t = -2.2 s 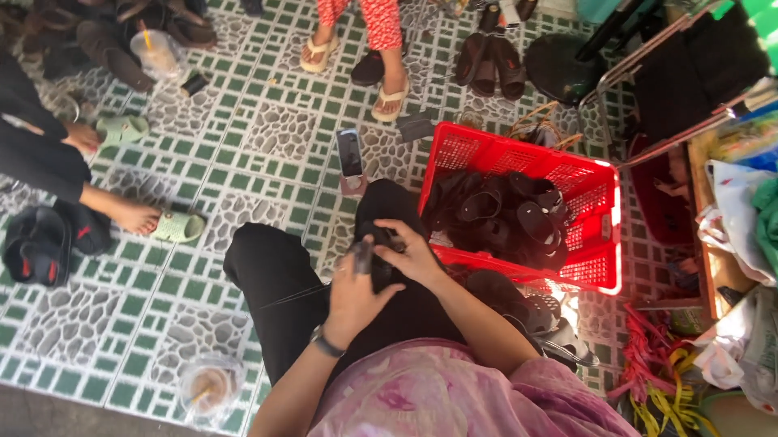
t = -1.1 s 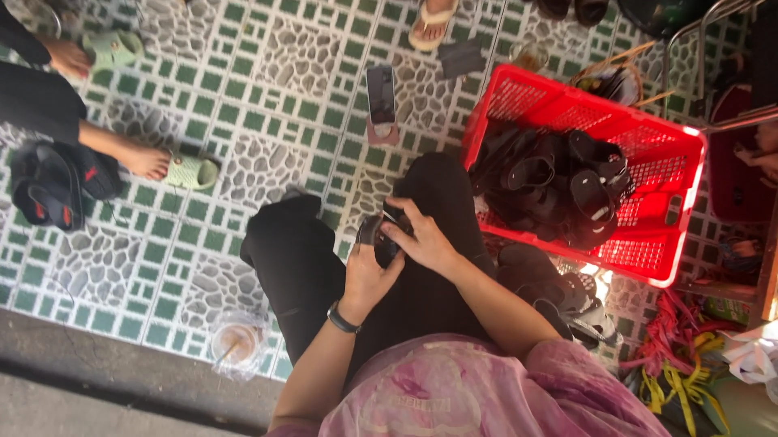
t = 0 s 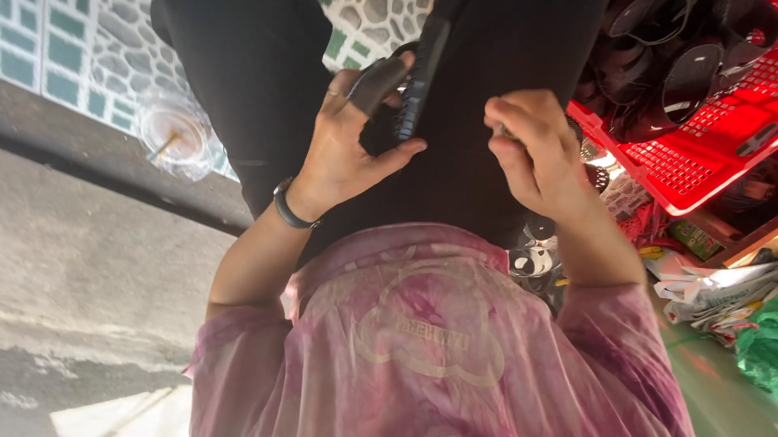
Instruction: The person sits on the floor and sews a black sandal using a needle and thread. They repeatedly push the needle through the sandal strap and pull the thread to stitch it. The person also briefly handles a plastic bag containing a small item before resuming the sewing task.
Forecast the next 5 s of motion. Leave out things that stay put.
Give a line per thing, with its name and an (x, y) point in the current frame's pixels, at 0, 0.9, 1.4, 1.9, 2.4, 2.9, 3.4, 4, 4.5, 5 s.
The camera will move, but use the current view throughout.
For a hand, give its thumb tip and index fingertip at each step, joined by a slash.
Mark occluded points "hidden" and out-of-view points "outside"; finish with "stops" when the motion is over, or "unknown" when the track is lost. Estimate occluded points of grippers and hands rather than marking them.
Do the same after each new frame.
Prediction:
black slide sandal: (416, 70) (406, 91) (406, 86) (394, 71) (423, 94) (423, 119) (429, 116) (426, 119) stops
wooden-handled sewing awl: (501, 129) (443, 129) (435, 121) (427, 113) (455, 126) (466, 149) (447, 157) stops
left hand: (425, 143)/(402, 61) (397, 149)/(394, 77) (410, 154)/(419, 62) (408, 145)/(412, 56) (431, 153)/(432, 69) (417, 185)/(400, 157) (426, 178)/(419, 145) (393, 169)/(389, 138) (385, 163)/(386, 154) (346, 191)/(360, 194)
right hand: (494, 137)/(490, 110) (449, 122)/(409, 112) (472, 116)/(421, 104) (427, 116)/(415, 92) (440, 136)/(453, 109) (468, 146)/(437, 149) (446, 167)/(444, 143) (434, 160)/(436, 138) stops

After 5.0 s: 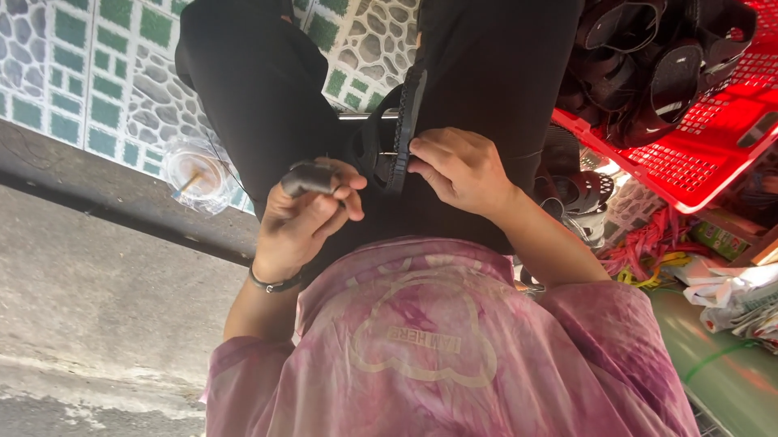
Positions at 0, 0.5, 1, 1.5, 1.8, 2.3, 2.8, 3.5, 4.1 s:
black slide sandal: (396, 131) (392, 135) (396, 136) (399, 126) (398, 123) (396, 125) (401, 118) (406, 121) (386, 119)
wooden-handled sewing awl: (416, 155) (413, 162) (450, 163) (484, 164) (503, 165) (467, 134) (473, 162) (482, 156) (591, 214)
left hand: (330, 193)/(343, 195) (376, 171)/(351, 146) (388, 185)/(377, 175) (415, 170)/(425, 177) (421, 171)/(426, 173) (423, 158)/(414, 126) (419, 142)/(422, 112) (416, 138)/(421, 108) (416, 143)/(377, 99)
right hand: (411, 164)/(407, 146) (405, 169)/(408, 152) (453, 165)/(416, 157) (460, 173)/(427, 150) (512, 178)/(479, 152) (466, 145)/(465, 120) (459, 155)/(437, 165) (499, 152)/(486, 156) (575, 186)/(581, 184)

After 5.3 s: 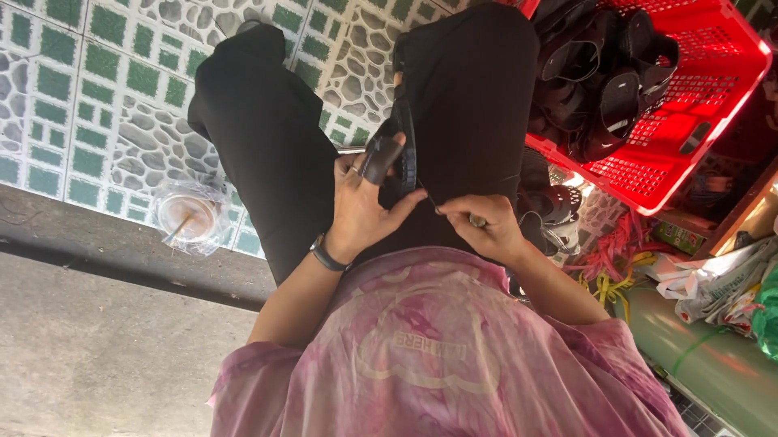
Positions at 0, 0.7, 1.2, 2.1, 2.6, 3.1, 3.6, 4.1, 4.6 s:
black slide sandal: (399, 152) (419, 181) (416, 146) (430, 166) (464, 237) (469, 199) (468, 194) (463, 183) (454, 173)
wooden-handled sewing awl: (474, 218) (440, 110) (434, 102) (458, 125) (536, 221) (600, 185) (583, 162) (553, 148) (549, 132)
left hand: (427, 193)/(401, 139) (448, 228)/(445, 213) (441, 185)/(437, 185) (454, 216)/(448, 199) (466, 284)/(474, 250) (392, 166)/(397, 141) (433, 164)/(410, 175) (431, 160)/(405, 156) (410, 125)/(405, 132)
right hand: (450, 214)/(440, 208) (410, 113)/(402, 101) (406, 102)/(397, 95) (430, 134)/(435, 106) (500, 219)/(501, 200) (569, 182)/(566, 166) (561, 147)/(579, 134) (540, 138)/(538, 131) (535, 126)/(542, 115)

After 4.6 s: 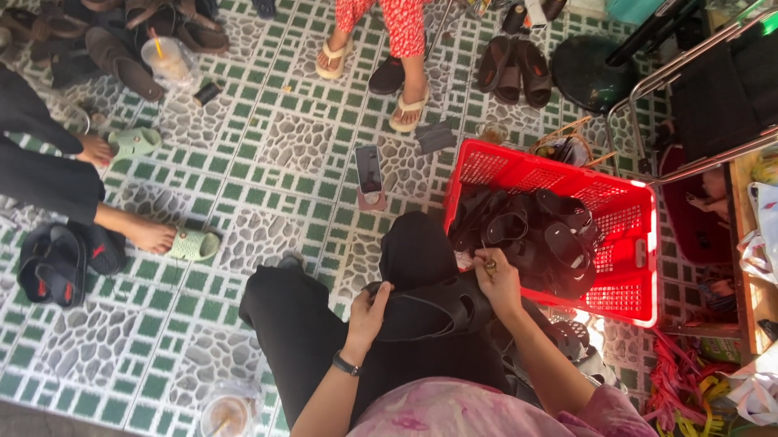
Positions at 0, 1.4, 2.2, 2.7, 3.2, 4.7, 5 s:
black slide sandal: (432, 310) (444, 274) (440, 276) (441, 283) (438, 287) (449, 294) (447, 299)
wooden-handled sewing awl: (490, 265) (499, 243) (497, 244) (494, 238) (497, 240) (514, 245) (506, 248)
left hand: (386, 280)/(389, 290) (392, 259)/(388, 254) (389, 258)/(385, 253) (388, 260)/(386, 255) (389, 262)/(388, 260) (383, 284)/(386, 278) (384, 285)/(390, 279)
right hand: (478, 263)/(479, 255) (483, 238)/(484, 234) (480, 238)/(482, 235) (473, 233)/(475, 228) (476, 232)/(481, 229) (496, 234)/(501, 230) (491, 238)/(491, 235)

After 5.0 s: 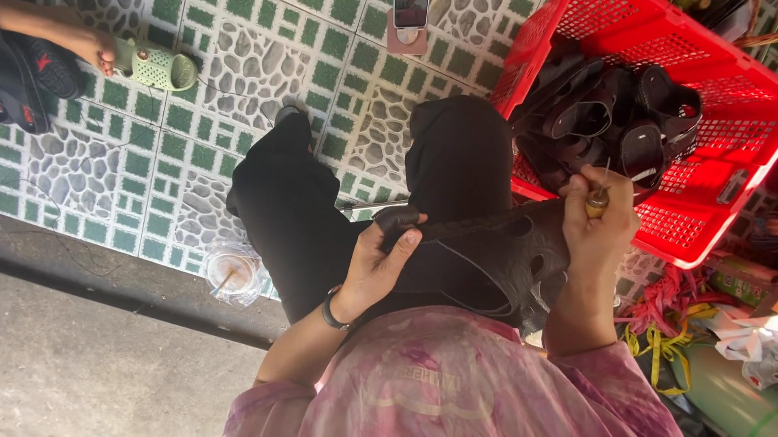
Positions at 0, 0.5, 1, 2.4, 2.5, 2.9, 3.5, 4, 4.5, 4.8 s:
black slide sandal: (492, 257) (465, 229) (512, 290) (498, 260) (500, 256) (501, 264) (498, 262) (497, 258) (504, 263) (519, 270)
wooden-handled sewing awl: (597, 199) (554, 175) (644, 246) (573, 226) (576, 238) (623, 256) (606, 273) (603, 272) (606, 277) (616, 272)
left hand: (415, 229)/(423, 216) (410, 198)/(406, 187) (428, 260)/(424, 232) (464, 262)/(460, 217) (461, 258)/(461, 213) (437, 267)/(435, 212) (435, 266)/(434, 213) (433, 265)/(432, 213) (440, 279)/(443, 223) (460, 313)/(462, 244)
right hand: (579, 176)/(583, 173) (543, 161)/(548, 157) (618, 207)/(627, 203) (559, 221)/(563, 222) (563, 227)/(565, 227) (604, 239)/(602, 232) (591, 260)/(583, 256) (592, 259)/(581, 262) (582, 261)/(580, 266) (598, 253)/(593, 266)

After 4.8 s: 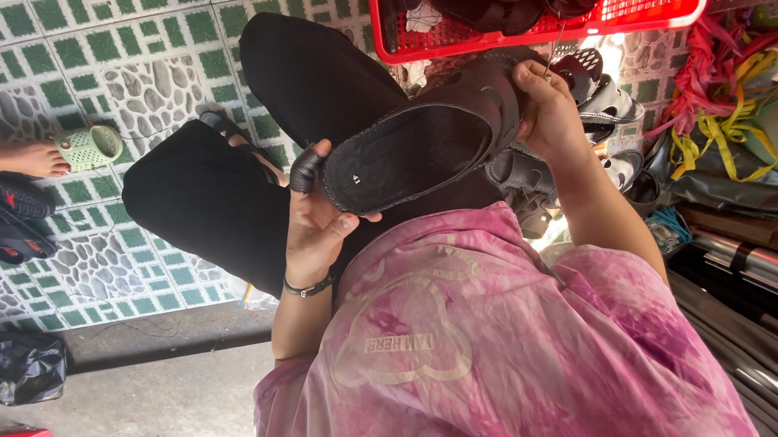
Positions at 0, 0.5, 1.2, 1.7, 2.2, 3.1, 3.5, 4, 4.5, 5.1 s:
black slide sandal: (419, 140) (484, 117) hidden hidden hidden hidden hidden hidden hidden hidden
wooden-handled sewing awl: (546, 78) (552, 57) (558, 33) outside outside (432, 0) outside outside (450, 1) (459, 5)
left hand: (355, 217)/(322, 147) (416, 196)/(382, 134) (363, 173)/(335, 140) (345, 156)/(331, 132) (348, 143)/(337, 125) (428, 121)/(418, 85) (463, 134)/(445, 136) (459, 172)/(459, 159) (487, 173)/(467, 158) (481, 171)/(467, 152)
right hand: (516, 70)/(519, 88) (576, 58)/(578, 74) (538, 36)/(539, 36) outside outside (426, 5)/(436, 3) (431, 7)/(444, 7) outside outside/(462, 2) outside

